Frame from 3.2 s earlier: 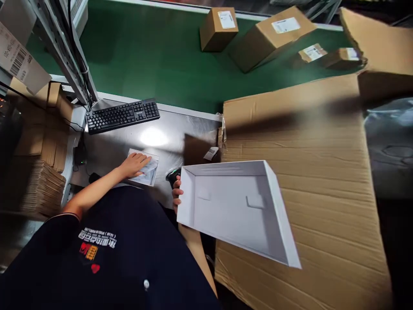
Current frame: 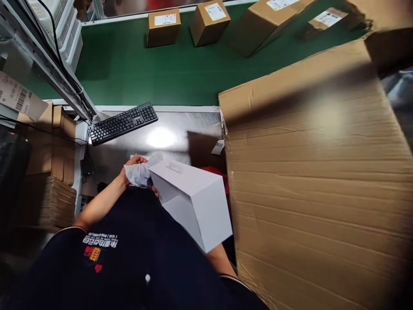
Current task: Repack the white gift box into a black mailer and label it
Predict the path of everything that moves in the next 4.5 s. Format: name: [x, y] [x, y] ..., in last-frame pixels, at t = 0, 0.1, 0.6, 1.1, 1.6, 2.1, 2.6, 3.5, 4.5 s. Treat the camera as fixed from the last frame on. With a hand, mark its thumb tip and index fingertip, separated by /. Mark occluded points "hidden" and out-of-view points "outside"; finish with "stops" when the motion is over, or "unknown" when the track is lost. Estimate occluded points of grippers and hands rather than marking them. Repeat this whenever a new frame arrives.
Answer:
translucent white wrapped pouch: [137, 174] [137, 174] [122, 167] [124, 167] [140, 167] [139, 171] [144, 168] [145, 169] [148, 167]
left hand: [139, 157]/[143, 162] [144, 159]/[147, 160] [115, 155]/[124, 158] [114, 155]/[120, 158] [129, 160]/[126, 148] [133, 167]/[133, 171] [136, 167]/[137, 164] [144, 165]/[143, 166] [141, 180]/[144, 179]

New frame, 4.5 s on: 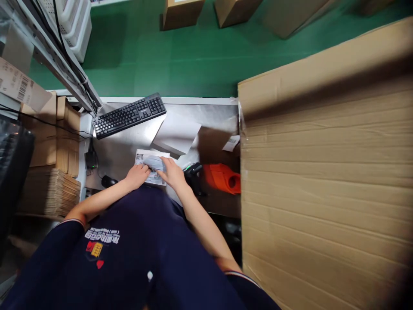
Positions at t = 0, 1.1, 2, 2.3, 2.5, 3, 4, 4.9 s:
left hand: [146, 175]/[149, 174] [157, 168]/[151, 154] [143, 168]/[150, 160] [142, 170]/[149, 160] [144, 172]/[149, 157] [148, 169]/[150, 156] [140, 166]/[141, 167] [136, 166]/[136, 161]
right hand: [157, 170]/[159, 157] [147, 173]/[148, 174] [158, 170]/[150, 159] [150, 175]/[150, 160] [152, 170]/[155, 158] [159, 171]/[157, 162] [161, 164]/[160, 163] [161, 171]/[162, 163]

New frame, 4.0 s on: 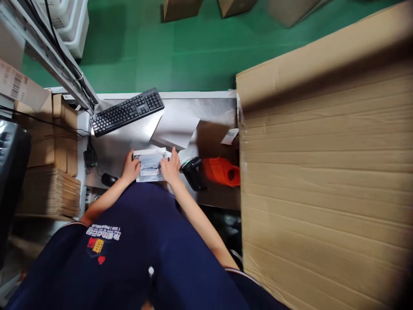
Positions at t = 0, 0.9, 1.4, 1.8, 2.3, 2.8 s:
left hand: [140, 163]/[141, 163] [136, 163]/[136, 158] [142, 168]/[140, 159] [146, 171]/[136, 151] [144, 167]/[129, 149] unknown
right hand: [161, 160]/[159, 159] [161, 167]/[162, 159] [155, 170]/[157, 161] [170, 152]/[175, 141] [175, 141]/[173, 136] [182, 123]/[180, 126]

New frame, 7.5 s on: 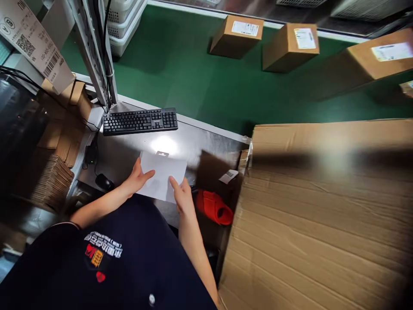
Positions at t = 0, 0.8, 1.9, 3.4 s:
white gift box lid: [161, 177] [154, 179] [153, 177] [150, 181]
left hand: [154, 170]/[141, 155] [143, 186]/[135, 177] [144, 185]/[141, 181] [138, 178]/[134, 165]
right hand: [172, 176]/[172, 173] [165, 182]/[163, 177] [168, 179]/[163, 175] [159, 182]/[163, 172]

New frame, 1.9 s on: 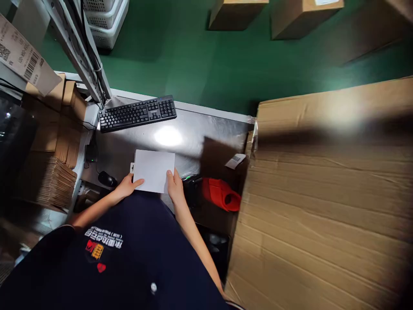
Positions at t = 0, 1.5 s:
left hand: [144, 179]/[142, 175] [137, 173]/[133, 160]
right hand: [168, 171]/[164, 167] [158, 174]/[163, 164]

